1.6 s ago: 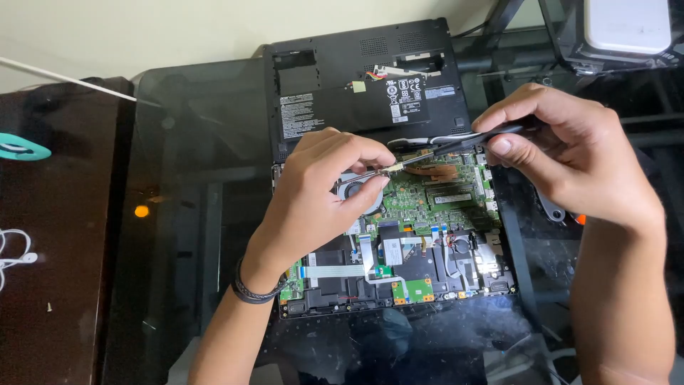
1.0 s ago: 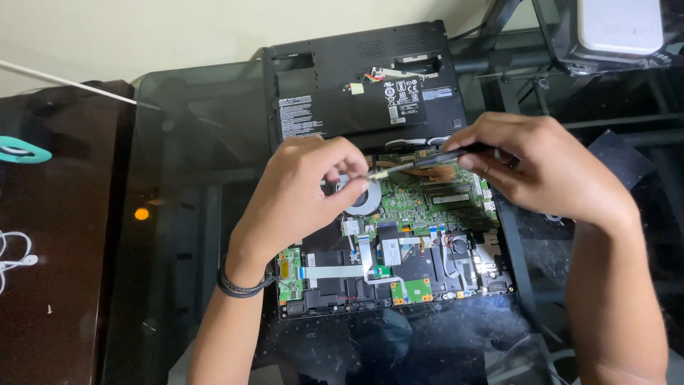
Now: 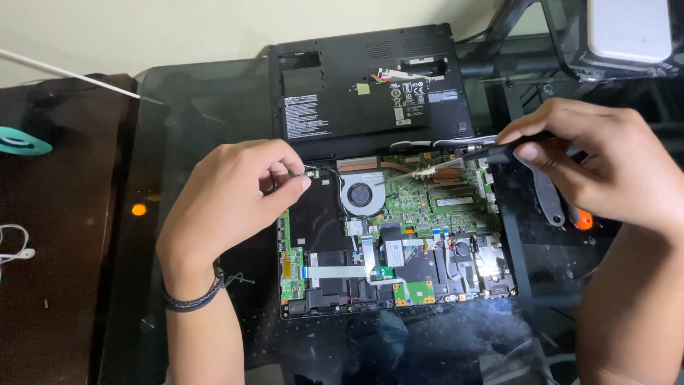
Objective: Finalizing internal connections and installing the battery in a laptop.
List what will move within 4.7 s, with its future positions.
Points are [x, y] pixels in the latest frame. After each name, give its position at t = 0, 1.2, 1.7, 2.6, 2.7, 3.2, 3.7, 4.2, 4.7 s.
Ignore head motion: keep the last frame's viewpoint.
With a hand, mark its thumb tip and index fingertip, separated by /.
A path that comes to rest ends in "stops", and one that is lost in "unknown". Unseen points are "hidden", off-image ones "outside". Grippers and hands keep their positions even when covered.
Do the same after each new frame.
black precision screwdriver with blue cap: [486, 152] [498, 139] [483, 139] [479, 142] [479, 141] [481, 141] [482, 141] [482, 137] [477, 136]
left hand: [301, 181]/[299, 183] [330, 153]/[332, 147] [330, 146]/[331, 150] [328, 148]/[330, 156] [331, 148]/[331, 157] [333, 152]/[332, 165] [336, 152]/[338, 166] [336, 150]/[340, 159] [334, 147]/[338, 155]
right hand: [519, 149]/[506, 145] [552, 140]/[551, 124] [532, 144]/[517, 128] [509, 157]/[509, 132] [511, 153]/[509, 131] [520, 146]/[507, 135] [517, 146]/[510, 131] [509, 143]/[512, 127] [503, 141]/[508, 126]

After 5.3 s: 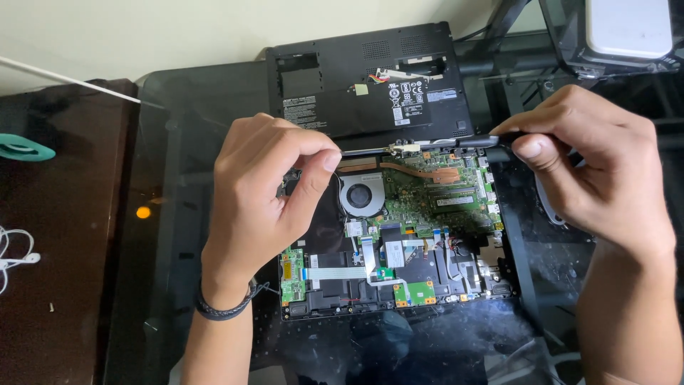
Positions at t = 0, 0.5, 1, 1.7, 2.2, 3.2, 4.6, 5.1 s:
black precision screwdriver with blue cap: [476, 141] [474, 145] [475, 148] [475, 152] [477, 153] [469, 167] [516, 141] [513, 138]
left hand: [327, 151]/[330, 165] [327, 156]/[326, 168] [326, 157]/[322, 171] [331, 159]/[325, 179] [333, 164]/[329, 178] [367, 186]/[381, 186] [336, 172]/[331, 167] [339, 165]/[334, 166]
right hand: [518, 144]/[502, 134] [519, 143]/[500, 140] [506, 154]/[505, 134] [519, 142]/[513, 155] [519, 140]/[521, 160] [503, 159]/[511, 147] [546, 136]/[564, 117] [548, 133]/[563, 117]

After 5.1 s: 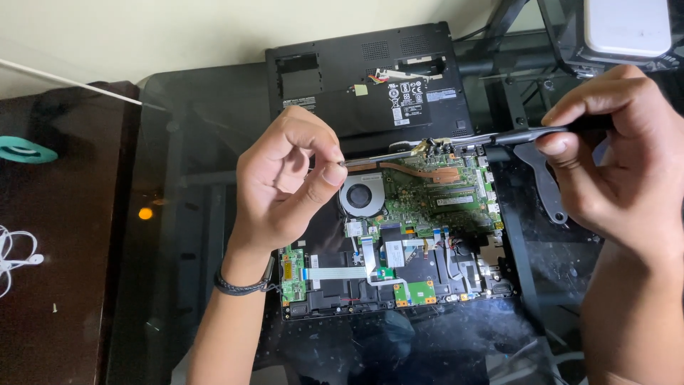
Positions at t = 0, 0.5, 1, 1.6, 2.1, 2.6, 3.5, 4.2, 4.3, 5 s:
black precision screwdriver with blue cap: [511, 137] [518, 133] [533, 127] [551, 124] [536, 124] [523, 128] [512, 134] [518, 130] [519, 128] [525, 130]
left hand: [338, 165]/[333, 166] [347, 151]/[345, 155] [367, 160]/[360, 151] [368, 161]/[362, 151] [352, 207]/[337, 192] [353, 212]/[337, 197] [389, 221]/[384, 209] [398, 233]/[412, 238] [396, 235]/[410, 238] [414, 231]/[413, 237]
right hand: [546, 132]/[562, 116] [554, 121]/[569, 116] [573, 115]/[564, 112] [602, 102]/[594, 98] [549, 94]/[559, 109] [532, 98]/[551, 114] [529, 110]/[538, 119] [532, 110]/[547, 113] [517, 114]/[554, 115] [539, 115]/[553, 118]

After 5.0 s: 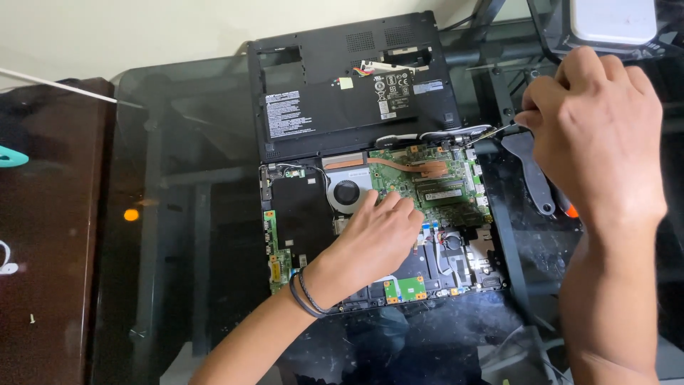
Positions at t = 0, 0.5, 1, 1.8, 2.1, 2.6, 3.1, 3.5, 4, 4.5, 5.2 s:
black precision screwdriver with blue cap: [513, 123] [508, 118] [500, 123] [502, 125] [497, 144] [505, 122] [506, 119] [498, 127] [512, 115] [504, 119] [495, 124]
left hand: [404, 227]/[402, 233] [398, 225]/[407, 224] [397, 227]/[405, 227] [389, 204]/[406, 208] [398, 181]/[405, 163] [399, 171]/[398, 164] [396, 166]/[393, 167] [390, 168]/[383, 176] [385, 172]/[389, 144] [385, 175]/[390, 150] [387, 179]/[391, 160]
right hand: [527, 107]/[541, 110] [522, 104]/[535, 105] [513, 108]/[521, 108] [511, 109]/[517, 112] [506, 127]/[513, 118] [517, 103]/[528, 97] [516, 104]/[530, 99] [510, 103]/[513, 105] [520, 94]/[536, 97] [512, 98]/[525, 101] [492, 109]/[526, 108]

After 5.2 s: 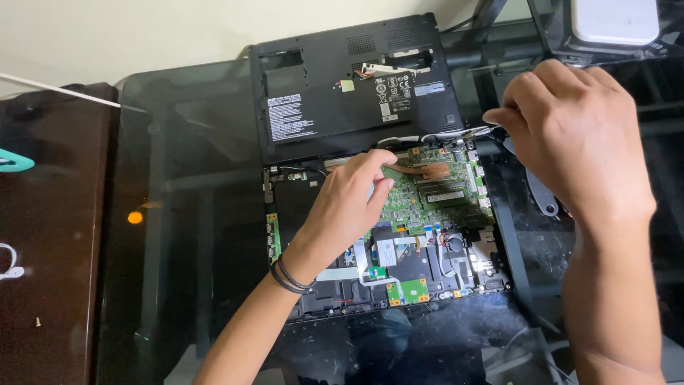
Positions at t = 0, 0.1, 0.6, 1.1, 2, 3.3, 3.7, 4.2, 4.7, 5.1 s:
black precision screwdriver with blue cap: [496, 126] [497, 126] [484, 112] [478, 102] [501, 96] [481, 152] [468, 156] [456, 155] [459, 154] [461, 158]
left hand: [388, 182]/[391, 163] [389, 182]/[392, 166] [386, 182]/[391, 167] [385, 182]/[389, 170] [384, 177]/[389, 161] [413, 191]/[419, 175] [419, 200]/[421, 183] [405, 196]/[409, 179] [408, 201]/[417, 197] [410, 205]/[420, 199]
right hand: [492, 111]/[526, 110] [505, 121]/[522, 106] [472, 99]/[503, 85] [482, 68]/[486, 73] [524, 67]/[553, 43] [531, 132]/[552, 94] [509, 136]/[522, 103] [500, 130]/[500, 88] [503, 129]/[507, 86] [507, 132]/[511, 92]

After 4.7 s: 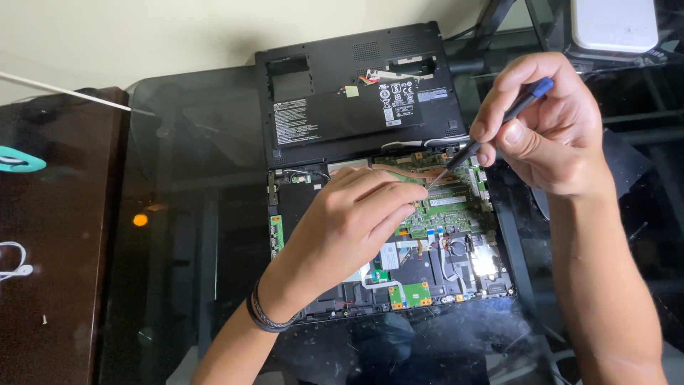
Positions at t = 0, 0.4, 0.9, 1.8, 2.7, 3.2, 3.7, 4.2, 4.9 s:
black precision screwdriver with blue cap: [462, 156] [463, 160] [470, 164] [470, 170] [460, 151] [435, 141] [418, 141] [428, 134] [438, 124]
left hand: [410, 203]/[420, 199] [413, 207]/[422, 200] [399, 208]/[412, 200] [411, 211]/[414, 204] [390, 192]/[393, 181] [355, 171]/[360, 162] [336, 158]/[339, 150] [332, 152]/[336, 158] [308, 143]/[310, 156]
right hand: [505, 132]/[508, 90] [509, 135]/[513, 96] [515, 139]/[524, 105] [526, 148]/[544, 119] [523, 134]/[533, 109] [500, 132]/[498, 107] [472, 132]/[472, 121] [485, 124]/[492, 111] [516, 108]/[536, 96]

